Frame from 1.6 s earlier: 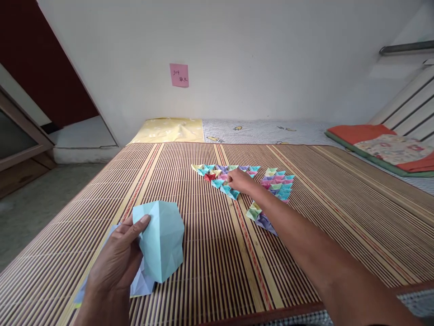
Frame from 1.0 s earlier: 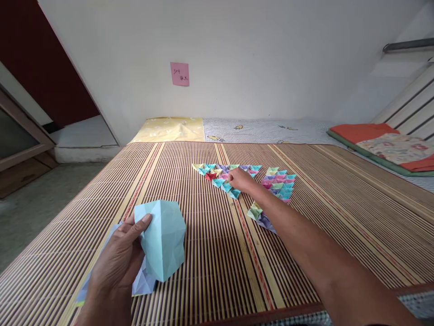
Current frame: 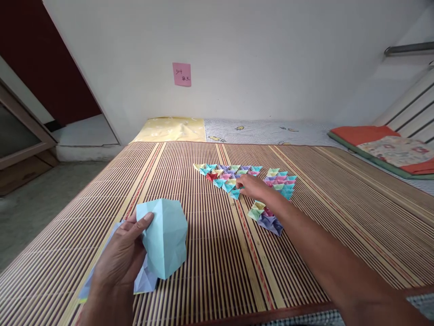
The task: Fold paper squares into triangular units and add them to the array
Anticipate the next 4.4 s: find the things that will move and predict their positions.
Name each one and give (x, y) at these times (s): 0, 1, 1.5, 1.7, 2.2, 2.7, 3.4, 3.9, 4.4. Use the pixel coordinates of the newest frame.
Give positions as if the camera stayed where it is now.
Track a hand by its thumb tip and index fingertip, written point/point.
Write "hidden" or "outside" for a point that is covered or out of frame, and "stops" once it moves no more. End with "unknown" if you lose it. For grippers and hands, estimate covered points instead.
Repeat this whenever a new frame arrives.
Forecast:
left hand: (160, 214)/(155, 214) (163, 216)/(152, 218) (164, 217)/(154, 218) (169, 225)/(157, 217) (164, 224)/(156, 215) (163, 227)/(152, 217) (164, 225)/(155, 218) (174, 222)/(159, 217) (173, 225)/(161, 214)
right hand: (234, 188)/(233, 185) (176, 185)/(180, 171) (179, 185)/(184, 170) (182, 172)/(182, 163) (196, 167)/(197, 162) (199, 164)/(199, 159) (195, 157)/(197, 153) (261, 147)/(265, 145) (251, 159)/(254, 156)

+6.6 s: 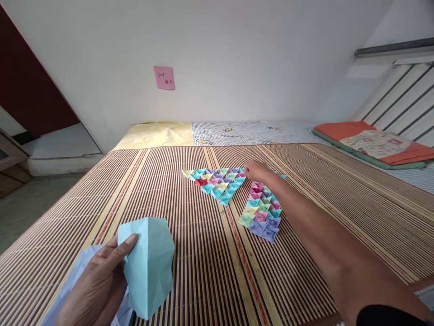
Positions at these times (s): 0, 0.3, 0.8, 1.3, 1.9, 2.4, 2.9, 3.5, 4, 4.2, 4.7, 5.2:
light blue paper square: (148, 264) (146, 263) (146, 264) (147, 263) (146, 264) (146, 263) (148, 264) (146, 264) (134, 264) (133, 264) (136, 263) (138, 263)
left hand: (150, 246)/(136, 235) (145, 239)/(136, 234) (142, 239)/(134, 238) (146, 242)/(133, 239) (142, 238)/(135, 236) (144, 243)/(135, 236) (142, 236)/(136, 235) (140, 237)/(132, 237) (127, 241)/(121, 238) (129, 242)/(121, 240) (132, 240)/(125, 230) (132, 239)/(125, 233)
right hand: (242, 177)/(244, 171) (242, 203)/(242, 207) (237, 197)/(230, 199) (235, 195)/(232, 201) (225, 187)/(218, 191) (212, 193)/(215, 191) unknown

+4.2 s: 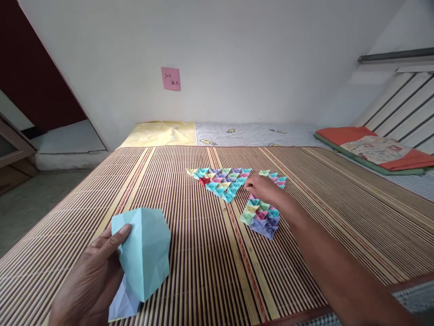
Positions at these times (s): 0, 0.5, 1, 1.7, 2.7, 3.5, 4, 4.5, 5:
light blue paper square: (143, 250) (146, 250) (147, 250) (163, 262) (189, 233) (183, 216) (184, 210) (182, 220) (181, 225)
left hand: (141, 230)/(132, 229) (143, 228)/(135, 221) (144, 227)/(135, 223) (163, 253)/(155, 231) (173, 231)/(163, 235) (193, 248)/(188, 225) (182, 223)/(186, 225) (202, 241)/(196, 231) (187, 223)/(187, 230)
right hand: (248, 187)/(247, 193) (234, 198)/(235, 193) unknown

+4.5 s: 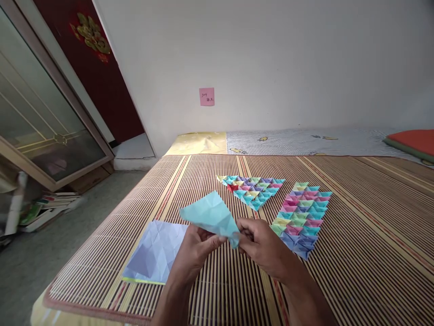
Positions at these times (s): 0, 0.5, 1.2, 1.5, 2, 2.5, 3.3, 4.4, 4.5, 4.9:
light blue paper square: (212, 216) (212, 220) (226, 226) (229, 231) (235, 231) (214, 217) (222, 228) (222, 221) (220, 224) (214, 218)
left hand: (228, 235)/(223, 227) (217, 218)/(216, 225) (232, 223)/(233, 214) (233, 225)/(234, 219) (197, 211)/(204, 225) (219, 219)/(215, 225) (224, 227)/(224, 228) (230, 233)/(226, 208) (218, 220)/(215, 207) (201, 214)/(203, 202)
right hand: (232, 236)/(241, 245) (235, 220)/(237, 231) (242, 216)/(244, 227) (237, 217)/(238, 225) (242, 214)/(251, 226) (223, 233)/(232, 240) (235, 214)/(241, 226) (231, 216)/(231, 217) (231, 215)/(231, 218) (242, 210)/(244, 218)

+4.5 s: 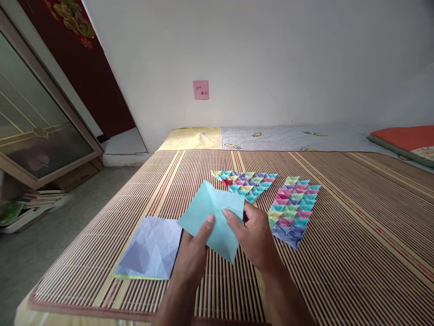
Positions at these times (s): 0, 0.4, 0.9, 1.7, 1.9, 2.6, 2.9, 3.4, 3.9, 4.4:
light blue paper square: (214, 218) (209, 212) (212, 205) (216, 225) (217, 225) (223, 229) (227, 221) (192, 211) (197, 212) (203, 207)
left hand: (212, 215)/(210, 202) (196, 209)/(197, 197) (192, 205)/(202, 204) (214, 215)/(213, 210) (216, 218)/(214, 217) (195, 208)/(197, 228) (211, 218)/(213, 219) (194, 211)/(187, 221) (199, 212)/(195, 212) (211, 215)/(206, 214)
right hand: (226, 210)/(226, 212) (237, 204)/(239, 212) (229, 209)/(229, 197) (229, 208)/(232, 212) (228, 208)/(232, 204) (231, 208)/(233, 217) (236, 202)/(239, 209) (221, 228)/(225, 234) (215, 224)/(206, 224) (215, 213)/(220, 223)

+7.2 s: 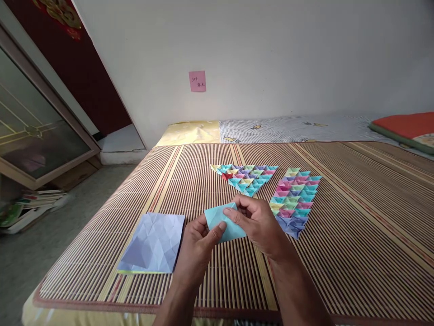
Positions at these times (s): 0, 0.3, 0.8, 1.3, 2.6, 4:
light blue paper square: (224, 222) (225, 228) (236, 217) (229, 224) (240, 210) (217, 215)
left hand: (230, 222)/(231, 217) (229, 221)/(232, 226) (232, 224)/(232, 236) (225, 221)/(223, 221) (225, 229)/(222, 233) (220, 220)/(219, 215)
right hand: (223, 209)/(235, 221) (219, 216)/(225, 220) (231, 203)/(238, 214) (221, 208)/(232, 220) (236, 199)/(243, 210) (234, 208)/(221, 204)

